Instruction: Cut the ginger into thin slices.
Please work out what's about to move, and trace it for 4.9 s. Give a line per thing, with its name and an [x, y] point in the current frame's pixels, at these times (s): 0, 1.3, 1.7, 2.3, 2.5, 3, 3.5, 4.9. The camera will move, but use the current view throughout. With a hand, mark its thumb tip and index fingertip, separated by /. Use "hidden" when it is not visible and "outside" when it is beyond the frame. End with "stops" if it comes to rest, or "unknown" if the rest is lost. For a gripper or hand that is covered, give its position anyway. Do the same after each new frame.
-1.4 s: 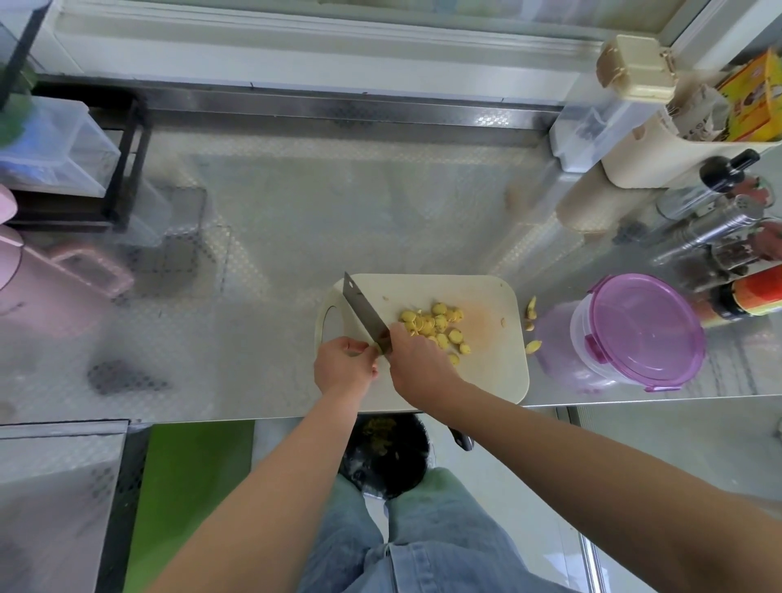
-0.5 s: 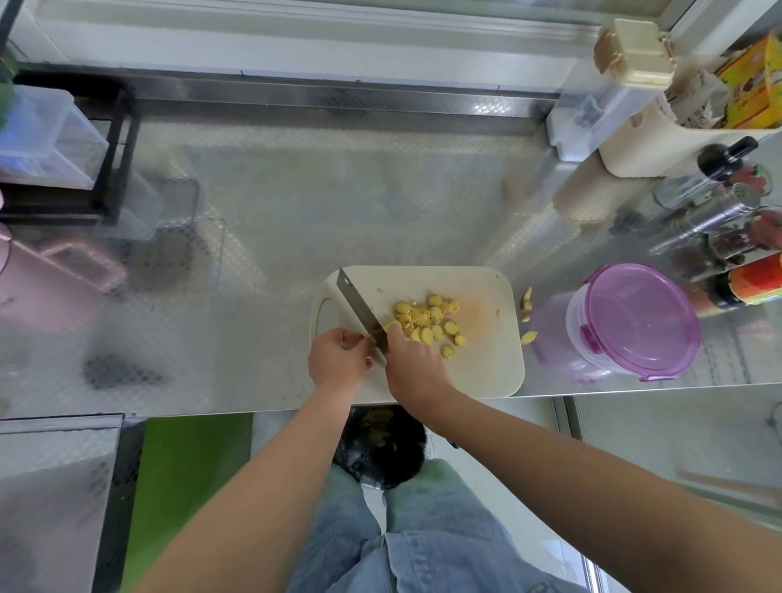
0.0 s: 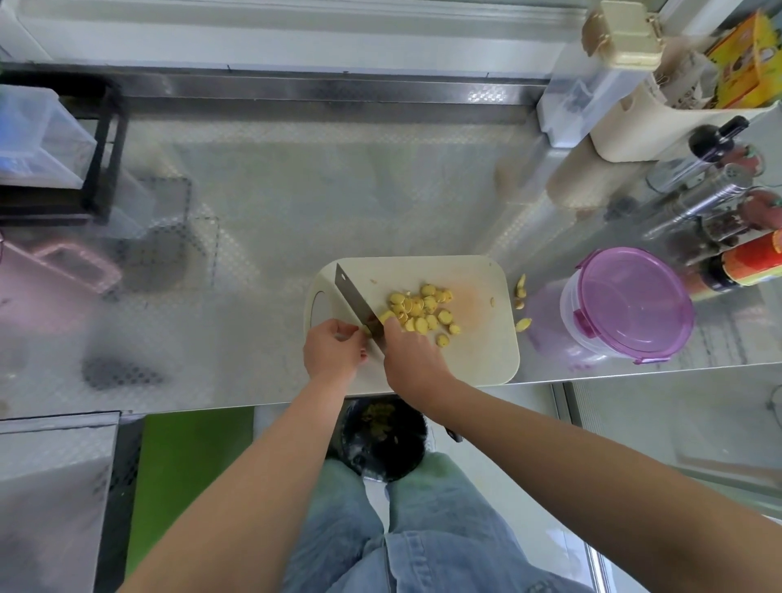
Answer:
kitchen cleaver with black handle: [367, 315] [358, 303] [354, 303] [358, 302] [361, 299] [358, 304] [359, 308] [355, 309]
right hand: [404, 348]/[392, 337] [387, 329]/[384, 323] [387, 329]/[379, 320] [387, 332]/[382, 325] [387, 325]/[390, 322] [391, 330]/[389, 325] [393, 336]/[384, 327] [383, 339]/[383, 334]

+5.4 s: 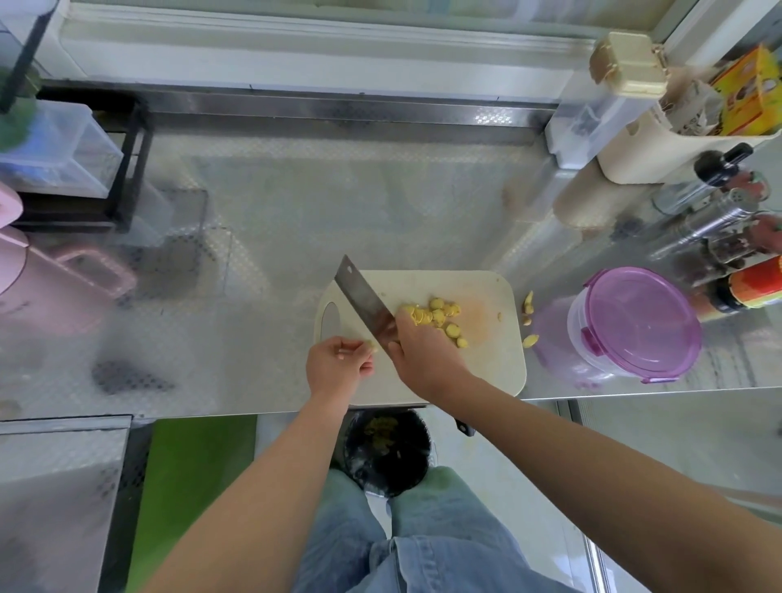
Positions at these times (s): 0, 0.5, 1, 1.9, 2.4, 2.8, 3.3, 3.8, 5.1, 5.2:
kitchen cleaver with black handle: [371, 308] [370, 319] [367, 321] [377, 327] [398, 310] [383, 314] stops
small piece of ginger root: [373, 348] [370, 349] [375, 349] [356, 346] [380, 344] [381, 345] [383, 342] stops
left hand: [370, 348]/[365, 351] [370, 345]/[365, 350] [375, 347]/[369, 350] [347, 337]/[346, 344] [383, 335]/[378, 339] [380, 339]/[377, 341] stops
right hand: [395, 338]/[401, 334] [395, 347]/[396, 341] [401, 348]/[395, 343] [394, 354]/[401, 351] [411, 338]/[419, 334] [400, 345]/[410, 342] [404, 339]/[416, 338] [413, 343]/[414, 336] stops

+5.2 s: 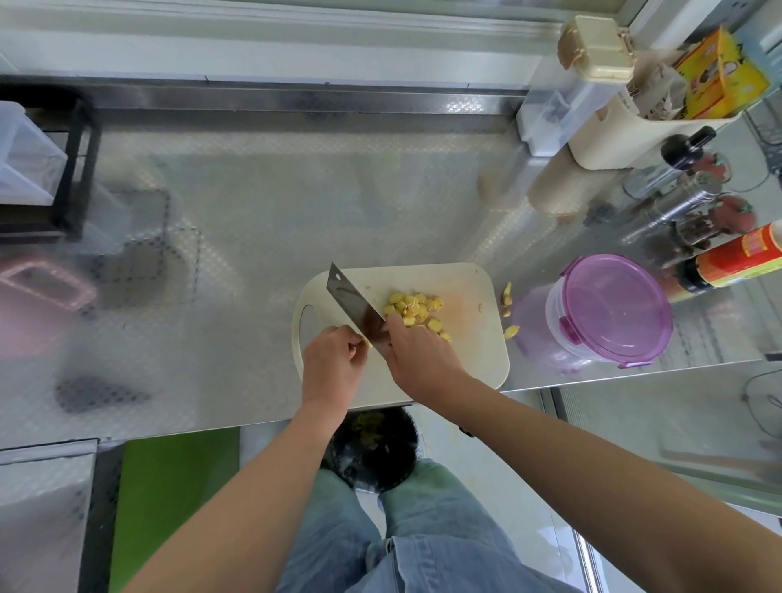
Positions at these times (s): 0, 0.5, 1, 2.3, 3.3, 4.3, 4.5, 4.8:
kitchen cleaver with black handle: [364, 314] [358, 312] [353, 310] [345, 306] [353, 317] [357, 304] [364, 308] [353, 316]
right hand: [391, 343]/[393, 335] [385, 339]/[388, 334] [389, 340]/[385, 334] [381, 338]/[375, 332] [395, 350]/[383, 341] [383, 330]/[390, 327] [390, 334]/[393, 331] [383, 345]/[382, 342]

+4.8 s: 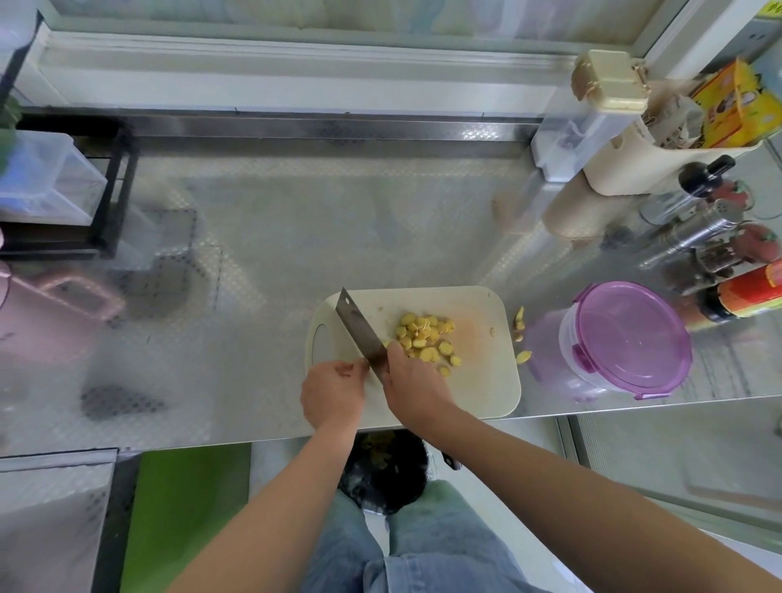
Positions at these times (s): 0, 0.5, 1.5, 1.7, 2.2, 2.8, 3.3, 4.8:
kitchen cleaver with black handle: [365, 337] [366, 329] [353, 330] [359, 323] [364, 334] [367, 341] [359, 325] [365, 335]
right hand: [393, 367]/[392, 364] [390, 357]/[397, 356] [381, 359]/[382, 355] [380, 350]/[387, 348] [388, 362]/[393, 357] [393, 374]/[397, 370] [377, 353]/[384, 348] [385, 364]/[392, 362]

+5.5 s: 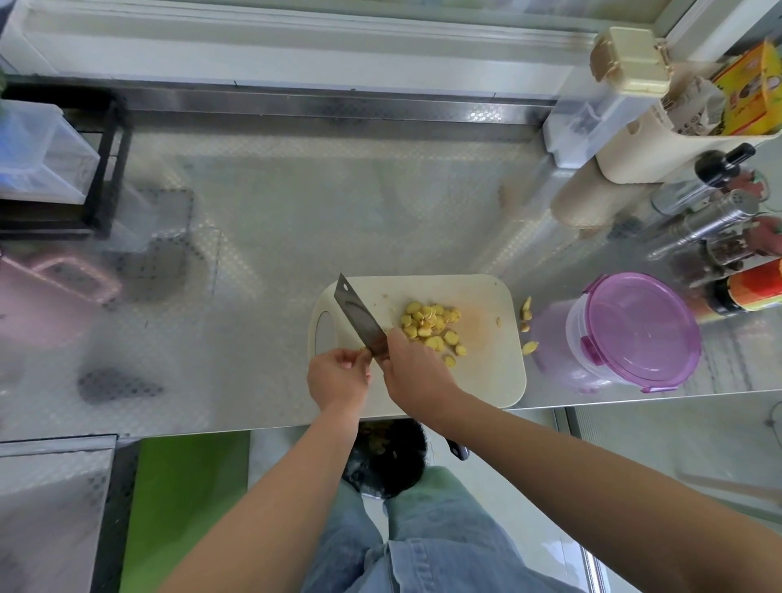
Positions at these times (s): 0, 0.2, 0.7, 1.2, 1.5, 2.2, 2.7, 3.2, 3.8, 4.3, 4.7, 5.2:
kitchen cleaver with black handle: [365, 325] [364, 323] [360, 322] [363, 328] [353, 317] [365, 320] [366, 321] [362, 320] [358, 317] [361, 321] [356, 318] [353, 315]

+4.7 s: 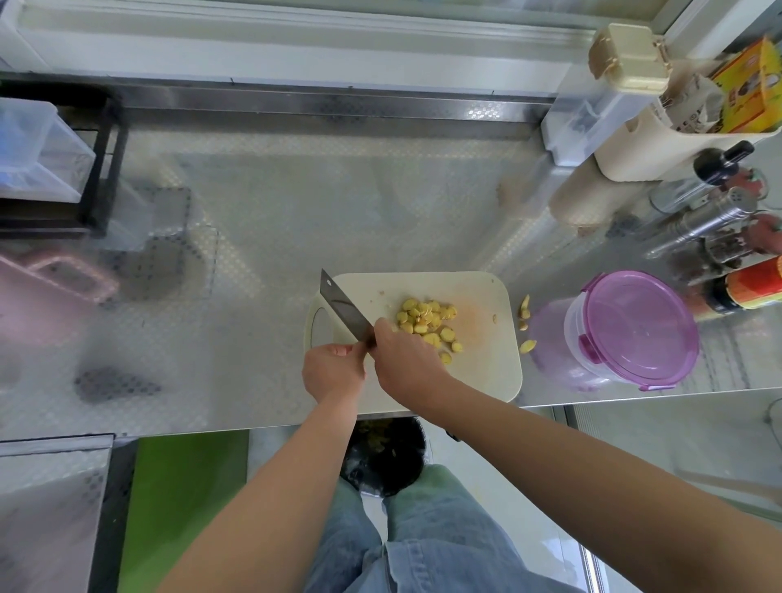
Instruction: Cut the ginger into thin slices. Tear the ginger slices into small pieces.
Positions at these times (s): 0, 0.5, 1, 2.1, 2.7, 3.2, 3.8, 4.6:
kitchen cleaver with black handle: [353, 317] [350, 314] [348, 317] [401, 287] [430, 294] [478, 291] [435, 306] [430, 314]
small piece of ginger root: [365, 348] [364, 348] [356, 350] [370, 344] [380, 332] hidden hidden hidden
pile of ginger slices: [428, 323] [428, 323] [428, 323] [428, 323] [428, 323] [428, 323] [410, 325] [367, 335]
left hand: [371, 336]/[367, 355] [371, 338]/[368, 356] [354, 343]/[358, 359] [370, 340]/[364, 347] [375, 335]/[369, 332] [411, 331]/[405, 304] [353, 328]/[333, 321] [344, 334]/[331, 310]
right hand: [386, 346]/[384, 344] [385, 345]/[382, 341] [376, 346]/[379, 344] [415, 318]/[422, 321] [440, 318]/[446, 319] [494, 319]/[499, 322] [446, 345]/[449, 342] [441, 327]/[443, 336]

